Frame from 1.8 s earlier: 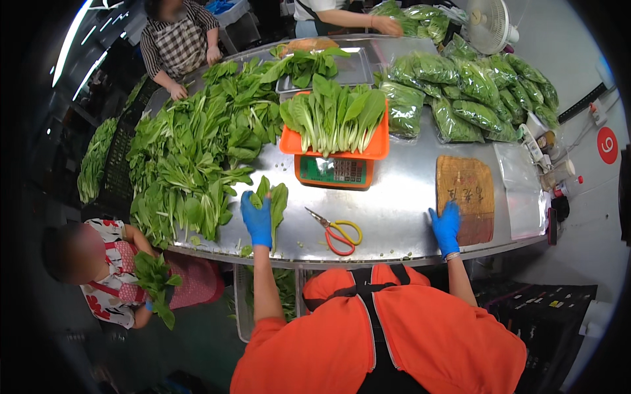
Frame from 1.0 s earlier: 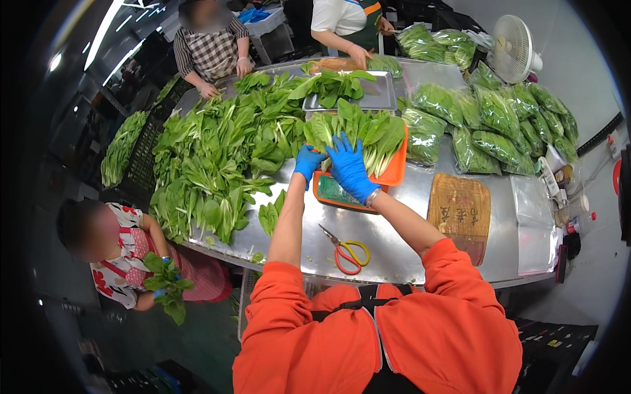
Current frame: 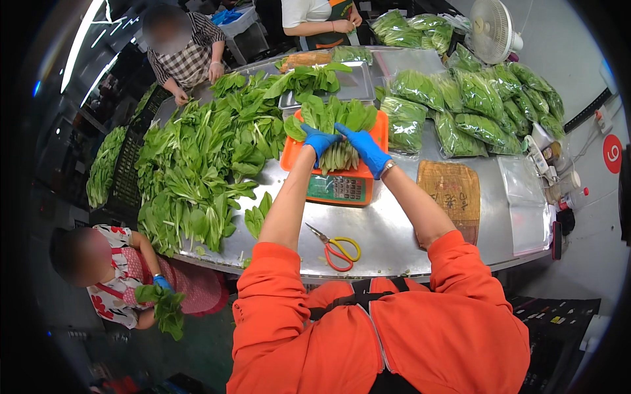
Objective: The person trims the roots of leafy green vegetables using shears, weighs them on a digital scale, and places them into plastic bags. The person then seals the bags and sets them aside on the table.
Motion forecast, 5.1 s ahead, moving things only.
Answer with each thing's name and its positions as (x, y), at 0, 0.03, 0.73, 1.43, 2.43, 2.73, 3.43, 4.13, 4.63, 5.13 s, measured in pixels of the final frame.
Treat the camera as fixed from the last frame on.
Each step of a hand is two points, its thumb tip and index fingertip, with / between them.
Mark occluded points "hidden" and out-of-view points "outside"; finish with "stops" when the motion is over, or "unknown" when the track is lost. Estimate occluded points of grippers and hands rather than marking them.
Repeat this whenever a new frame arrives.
bunch of leafy greens: (334, 131) (335, 131) (334, 127) (347, 135) (359, 128) (359, 131) (454, 218) (434, 192) (431, 203) (432, 197)
brown wrapping sheet: (450, 200) (450, 200) (450, 200) (450, 200) (450, 200) (450, 200) (450, 200) (450, 200) (450, 200) (435, 208)
left hand: (344, 136)/(302, 127) (344, 135)/(301, 128) (332, 133)/(336, 130) (335, 144)/(344, 136) (352, 148)/(346, 130) (356, 154)/(348, 132) (449, 233)/(450, 226) (447, 205)/(435, 191) (433, 210)/(405, 193) (439, 220)/(409, 189)
right hand: (339, 126)/(344, 136) (340, 126)/(345, 136) (335, 126)/(330, 133) (353, 163)/(351, 143) (366, 165)/(363, 151) (367, 157)/(365, 144) (449, 228)/(449, 221) (433, 207)/(428, 203) (428, 223)/(428, 212) (405, 230)/(402, 228)

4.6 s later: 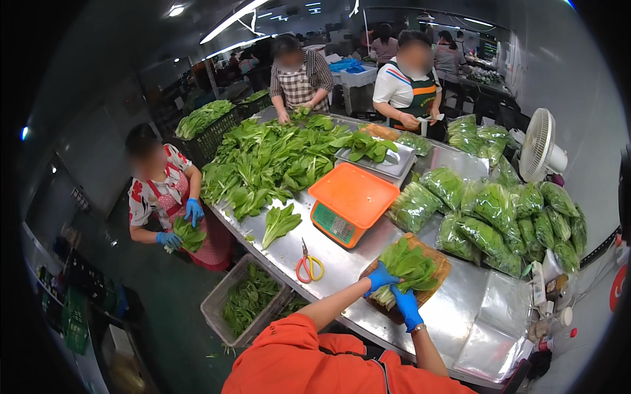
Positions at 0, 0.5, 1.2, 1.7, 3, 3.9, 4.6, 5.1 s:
bunch of leafy greens: (403, 271) (409, 269) (408, 269) (404, 270) (398, 253) (396, 256) (405, 268) (406, 266)
left hand: (403, 279)/(391, 258) (405, 292)/(396, 256) (399, 293)/(402, 255) (397, 290)/(397, 256) (397, 271)/(401, 251) (392, 255)/(385, 245) (401, 280)/(399, 263) (397, 276)/(398, 262)
right hand: (393, 287)/(403, 284) (377, 289)/(377, 287) (388, 298)/(381, 293) (410, 303)/(408, 297) (400, 265)/(399, 252) (398, 268)/(398, 258) (403, 278)/(407, 267) (405, 272)/(408, 253)

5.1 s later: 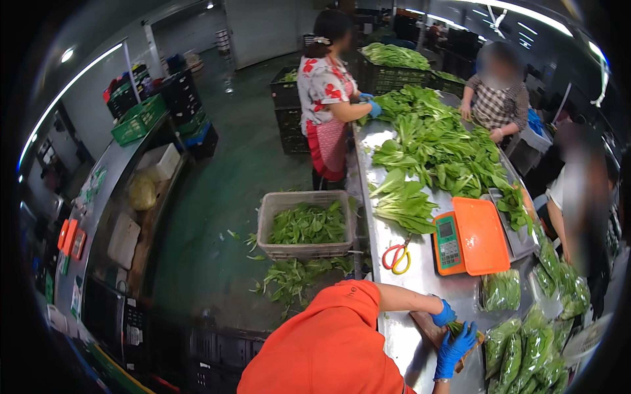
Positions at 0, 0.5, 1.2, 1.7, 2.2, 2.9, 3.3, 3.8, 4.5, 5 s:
brown wrapping sheet: (442, 336) (432, 328) (437, 329) (438, 332) (441, 338) (451, 328) (480, 380) outside outside outside
left hand: (442, 328)/(452, 318) (463, 324)/(473, 310) (444, 319)/(449, 312) (447, 317)/(446, 312) (443, 315)/(456, 297) (453, 333)/(460, 305) (456, 392)/(493, 363) outside outside outside
right hand: (451, 332)/(468, 322) (435, 329)/(459, 303) (434, 318)/(449, 295) (444, 320)/(455, 304) (457, 324)/(461, 314) (469, 322)/(477, 318) (479, 382)/(494, 386) outside outside outside

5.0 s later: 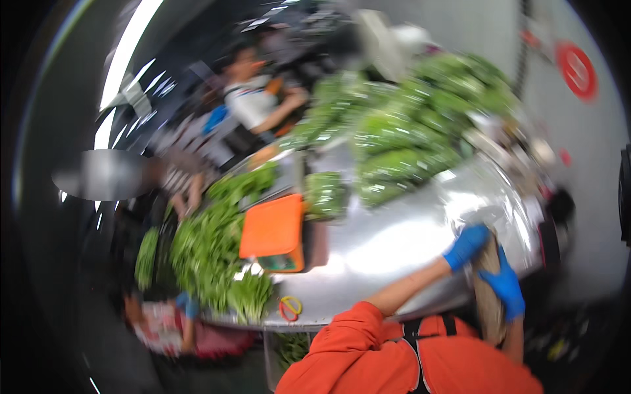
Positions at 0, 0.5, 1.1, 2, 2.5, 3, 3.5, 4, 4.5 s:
bunch of leafy greens: hidden hidden hidden hidden (395, 254) (378, 252) (383, 248) (379, 248) hidden
brown wrapping sheet: (488, 286) (446, 253) (403, 240) (388, 255) (389, 264) (377, 255) (385, 254) (377, 260) (403, 241)
clear plastic bag: (483, 217) (434, 210) (375, 229) (373, 229) (357, 252) (357, 252) (357, 255) (376, 264) (389, 238)
left hand: (481, 240)/(487, 236) (434, 219)/(433, 210) (418, 236)/(417, 231) (358, 254)/(356, 246) (368, 270)/(391, 259) (392, 268)/(373, 260) (389, 256)/(385, 253) (424, 248)/(422, 247) (393, 262)/(357, 232)
right hand: (482, 273)/(499, 245) (448, 229)/(438, 227) (402, 238)/(400, 218) (377, 252)/(383, 216) (367, 268)/(357, 243) (353, 253)/(343, 242) (362, 252)/(353, 236) (356, 257)/(345, 241) (371, 243)/(365, 235)

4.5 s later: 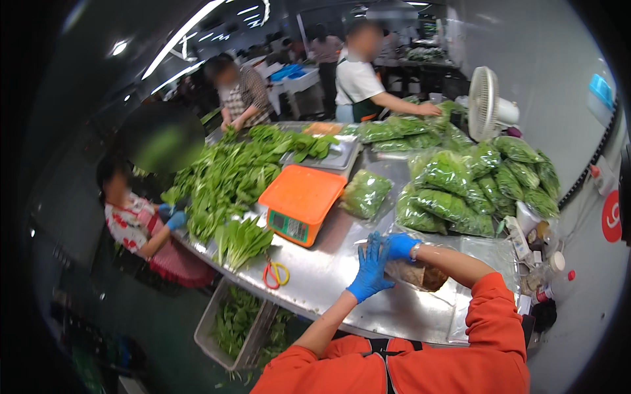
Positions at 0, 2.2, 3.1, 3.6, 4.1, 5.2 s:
bunch of leafy greens: hidden (410, 242) (393, 260) (394, 259) (388, 256) (373, 270)
brown wrapping sheet: (410, 270) (384, 270) (507, 241) (484, 285) stops
clear plastic bag: (404, 261) (407, 253) (396, 257) (399, 252) (390, 250) (374, 262)
left hand: (398, 283)/(387, 240) (387, 261)/(392, 248) (378, 265)/(362, 246) (372, 261)/(370, 259) (359, 258)/(358, 257) (329, 257)/(330, 253)
right hand: (383, 257)/(380, 247) (400, 258)/(403, 255) (502, 298)/(498, 285) (431, 237)/(429, 225) (420, 232)/(421, 231) (423, 238)/(417, 237)

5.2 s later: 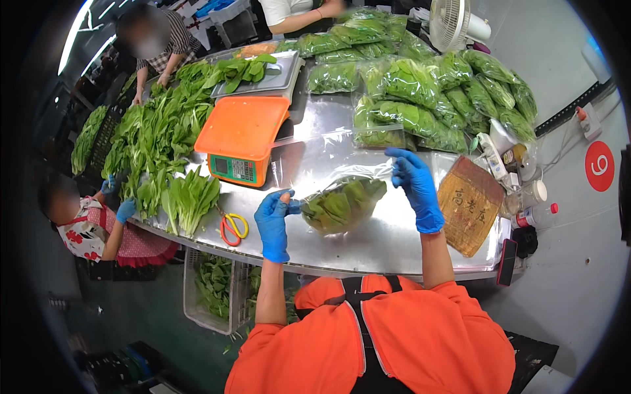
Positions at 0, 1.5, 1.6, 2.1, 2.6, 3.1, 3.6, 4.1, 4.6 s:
bunch of leafy greens: (344, 204) (319, 171) (320, 173) (319, 172) (314, 171) stops
clear plastic bag: (344, 194) (319, 188) (320, 190) (318, 189) (316, 184) (316, 184) (311, 177) stops
left hand: (287, 198)/(288, 192) (306, 238)/(309, 239) (307, 241)/(309, 244) (308, 240)/(307, 244) (298, 233)/(300, 218) (287, 201)/(291, 192) (278, 210)/(282, 205) (278, 210)/(283, 208) (274, 195)/(281, 197)
right hand: (402, 159)/(394, 157) (339, 235)/(337, 225) (326, 248)/(322, 238) (327, 262)/(327, 257) (411, 237)/(408, 218) (362, 200)/(351, 190) (357, 209)/(352, 204) (351, 214)/(341, 204) (350, 160)/(337, 165)

